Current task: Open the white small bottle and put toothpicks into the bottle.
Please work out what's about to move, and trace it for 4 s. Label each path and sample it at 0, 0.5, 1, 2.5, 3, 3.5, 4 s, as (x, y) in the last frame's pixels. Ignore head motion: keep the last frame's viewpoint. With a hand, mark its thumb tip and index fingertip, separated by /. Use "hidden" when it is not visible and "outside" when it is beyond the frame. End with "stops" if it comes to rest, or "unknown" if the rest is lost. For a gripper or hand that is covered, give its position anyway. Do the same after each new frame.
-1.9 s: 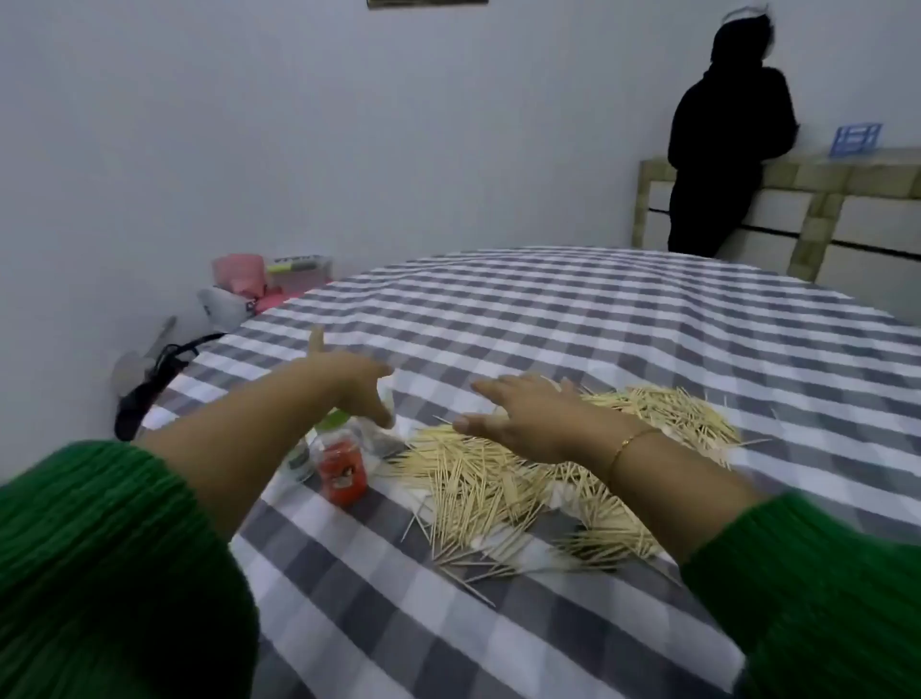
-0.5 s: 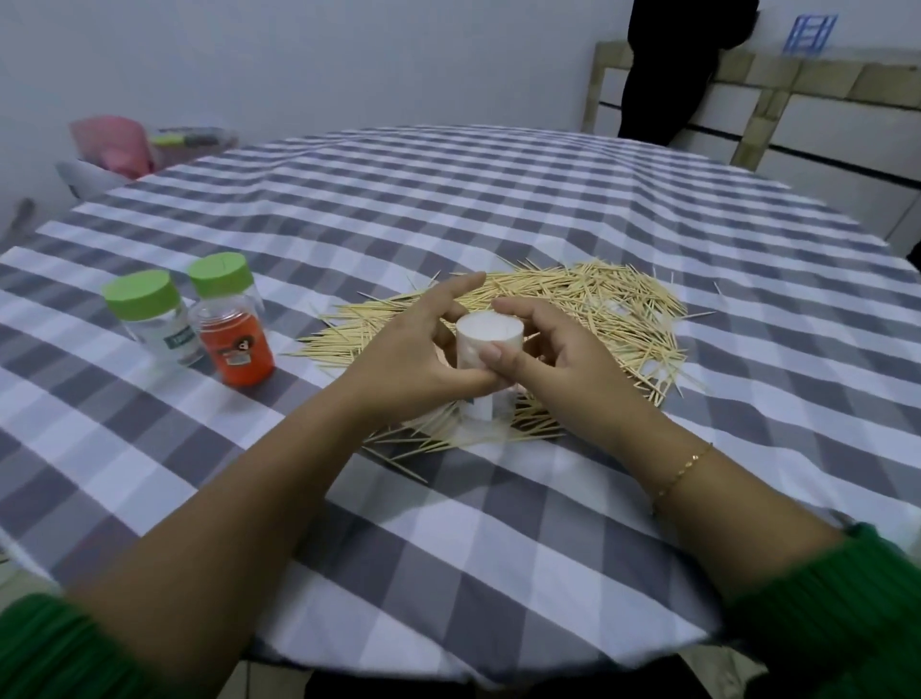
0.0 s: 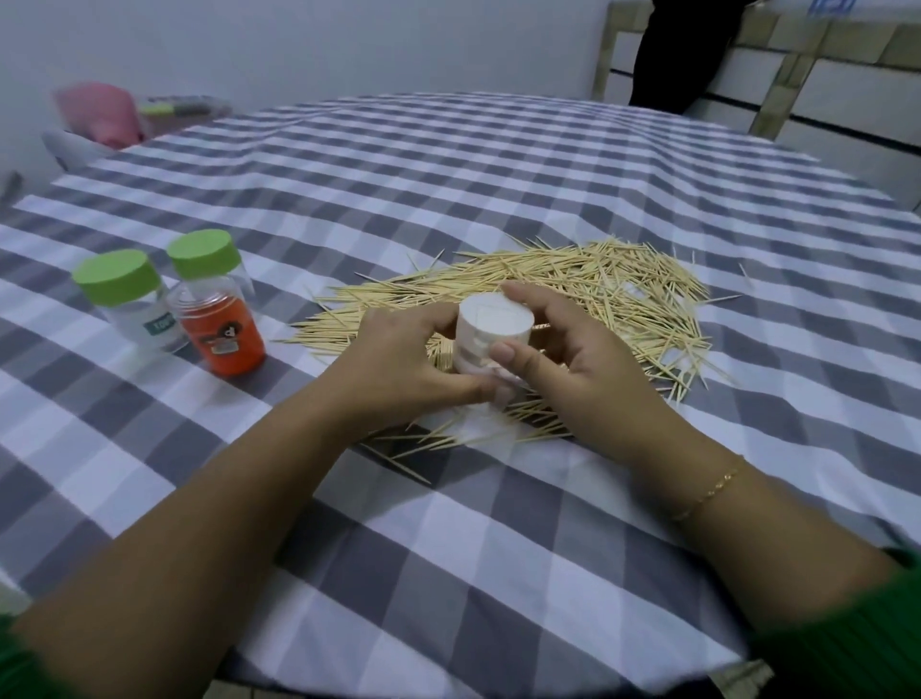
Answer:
small clear toothpick bottle: (489, 370) (493, 366) (492, 365) (520, 348) (520, 349) (512, 343) (511, 342)
white bottle cap: (495, 320) (499, 317) (496, 319) (619, 245) (714, 310) (743, 316) (743, 316)
left hand: (515, 385)/(494, 325) (518, 371)/(498, 314) (518, 377)/(499, 335) (555, 380)/(515, 315) (534, 371)/(519, 306) (528, 366)/(515, 330) (529, 364)/(516, 329)
right hand: (491, 342)/(496, 282) (495, 341)/(506, 273) (485, 346)/(498, 282) (592, 245)/(606, 212) (726, 315)/(743, 298) (559, 322)/(553, 295) (568, 320)/(540, 306)

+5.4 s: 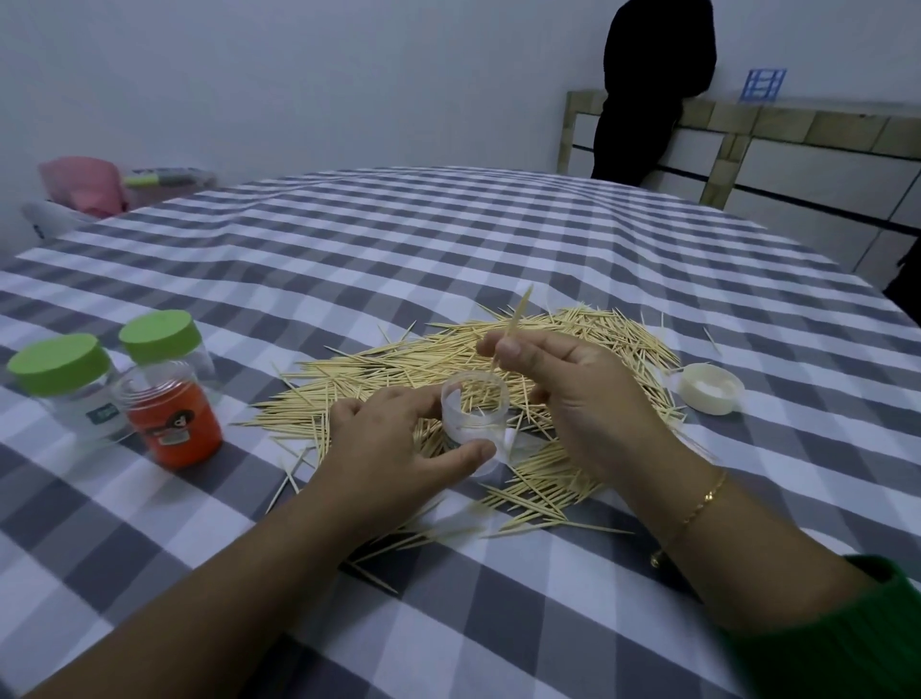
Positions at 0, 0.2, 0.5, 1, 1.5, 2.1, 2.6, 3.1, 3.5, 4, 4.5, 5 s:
small bunch of toothpicks: hidden hidden hidden hidden (553, 323) (484, 399) hidden hidden hidden hidden hidden hidden
small bunch of toothpicks: hidden hidden hidden hidden hidden hidden hidden hidden (547, 335) (563, 305) (495, 338) hidden
right hand: (499, 346)/(479, 339) (513, 351)/(496, 326) (545, 416)/(516, 348) (536, 373)/(526, 373) (547, 317)/(529, 323) (489, 354)/(458, 343) (535, 391)/(503, 345) (535, 371)/(526, 383) (540, 346)/(524, 363) (554, 301)/(531, 307) (481, 353)/(456, 363) (484, 356)/(452, 362)

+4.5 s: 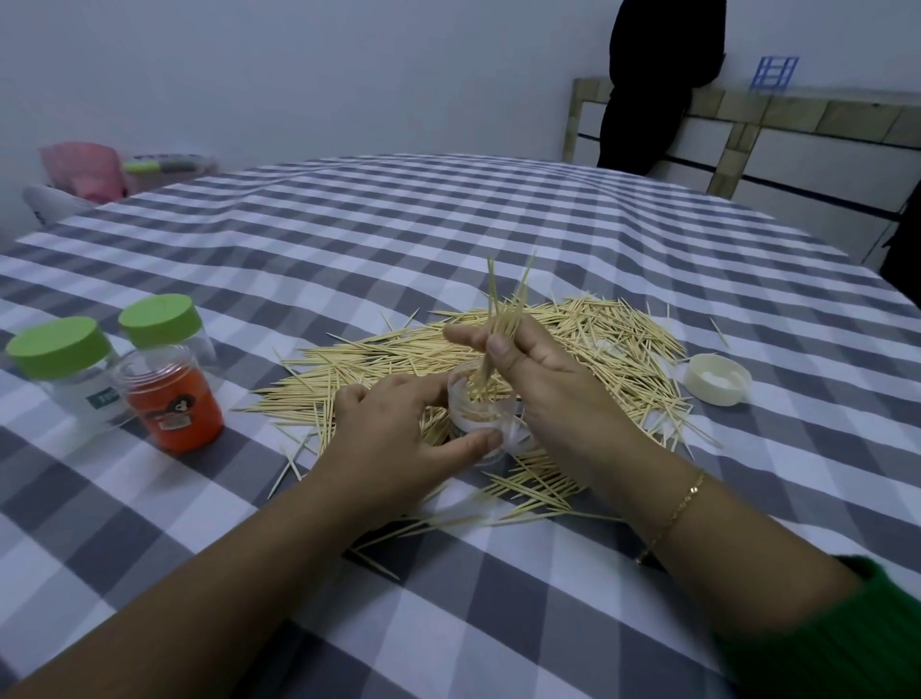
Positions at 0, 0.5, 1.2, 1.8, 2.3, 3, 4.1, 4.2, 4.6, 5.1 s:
small bunch of toothpicks: hidden hidden hidden hidden (554, 320) (548, 291) hidden hidden hidden hidden
small bunch of toothpicks: hidden hidden hidden hidden hidden hidden hidden (396, 386) (373, 325) (400, 305)
left hand: (503, 437)/(494, 400) (502, 438)/(493, 399) (502, 444)/(491, 413) (503, 442)/(490, 413) (509, 446)/(492, 409) (511, 450)/(490, 378) (414, 383)/(395, 400) (407, 366)/(398, 384) (379, 323)/(394, 336) (398, 305)/(428, 300)
right hand: (486, 340)/(460, 350) (489, 343)/(457, 349) (537, 375)/(530, 368) (554, 361)/(544, 368) (547, 318)/(532, 332) (543, 296)/(521, 302) (464, 433)/(461, 347) (463, 435)/(460, 349) (455, 437)/(453, 356) (441, 438)/(449, 362)

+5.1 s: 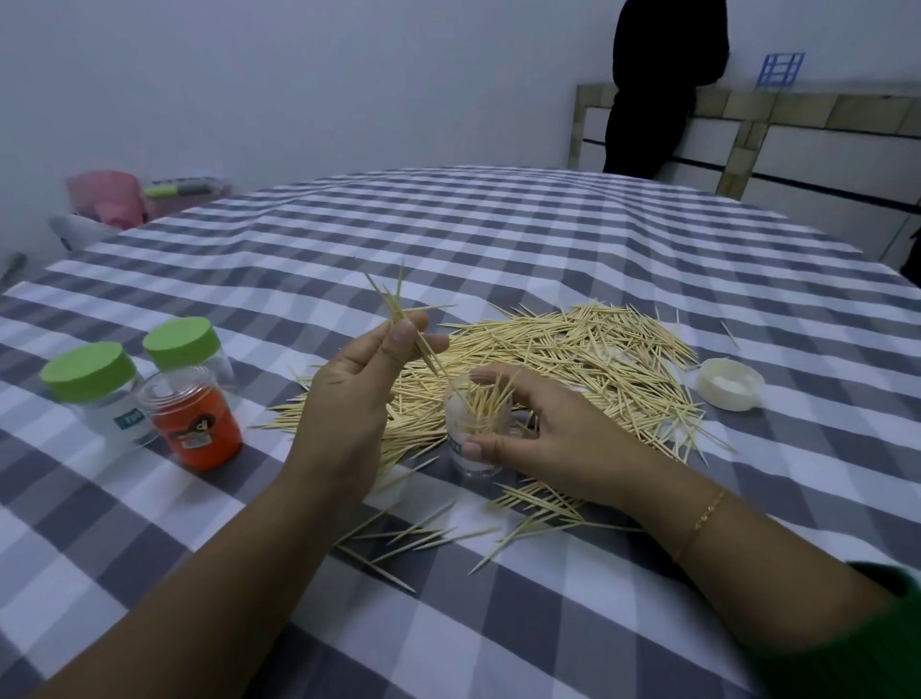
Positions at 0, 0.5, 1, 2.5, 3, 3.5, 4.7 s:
left hand: (406, 323)/(435, 316) (472, 377)/(492, 365) (458, 374)/(465, 356) (441, 369)/(453, 358) (456, 378)/(463, 365) (422, 366)/(454, 342) (512, 447)/(461, 309)
right hand: (451, 451)/(458, 375) (454, 443)/(447, 364) (543, 380)/(518, 354) (539, 353)/(527, 365) (552, 293)/(536, 302) (497, 353)/(476, 333) (533, 378)/(530, 376)

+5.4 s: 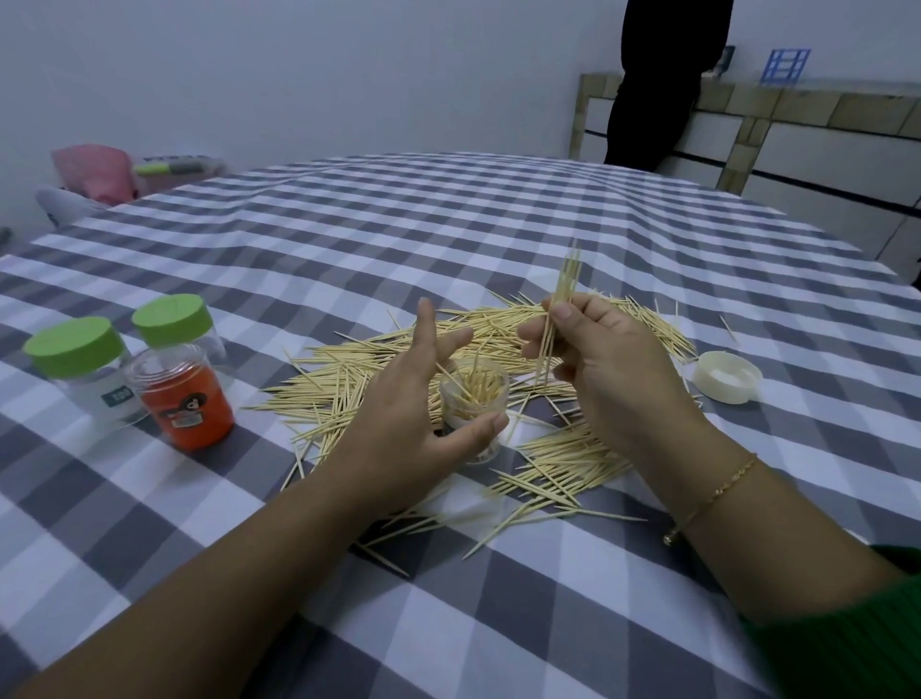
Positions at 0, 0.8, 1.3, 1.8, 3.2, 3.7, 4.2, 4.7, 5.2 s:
small bunch of toothpicks: (558, 307) (519, 310) (485, 378) hidden hidden hidden hidden hidden hidden
small bunch of toothpicks: hidden hidden hidden hidden (572, 294) (506, 334) hidden hidden hidden
left hand: (513, 428)/(437, 288) (508, 412)/(448, 290) (500, 414)/(447, 291) (500, 419)/(453, 296) (504, 419)/(450, 292) (498, 420)/(449, 299) (506, 418)/(464, 297) (504, 428)/(480, 299) (490, 417)/(492, 354)
right hand: (553, 300)/(538, 305) (510, 314)/(490, 318) (502, 333)/(472, 317) (569, 447)/(522, 408) (554, 295)/(541, 296) (495, 342)/(469, 332) (477, 344)/(471, 296) (579, 395)/(532, 354) (574, 386)/(550, 378)

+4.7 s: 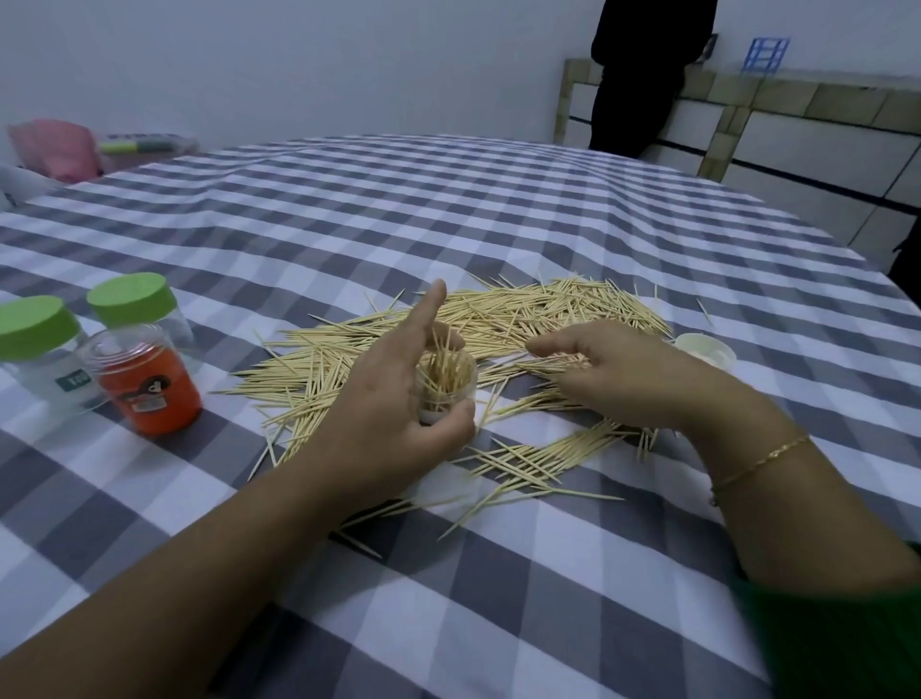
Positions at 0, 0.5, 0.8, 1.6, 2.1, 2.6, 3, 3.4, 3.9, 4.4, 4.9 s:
small bunch of toothpicks: hidden hidden hidden (527, 319) (533, 303) (478, 328) hidden hidden hidden hidden hidden
left hand: (479, 407)/(455, 276) (466, 397)/(468, 333) (469, 390)/(472, 309) (474, 409)/(449, 292) (481, 411)/(435, 285) (482, 412)/(435, 284) (481, 412)/(437, 285) (480, 410)/(434, 280) (483, 416)/(448, 288) (483, 416)/(438, 282) (483, 415)/(436, 283)
right hand: (557, 377)/(510, 336) (552, 368)/(529, 361) (546, 357)/(525, 358) (532, 325)/(511, 323) (535, 285)/(522, 277) (474, 313)/(463, 309) (468, 318)/(462, 265) (469, 323)/(451, 272) (553, 397)/(528, 347) (563, 365)/(552, 370) (540, 329)/(525, 341)

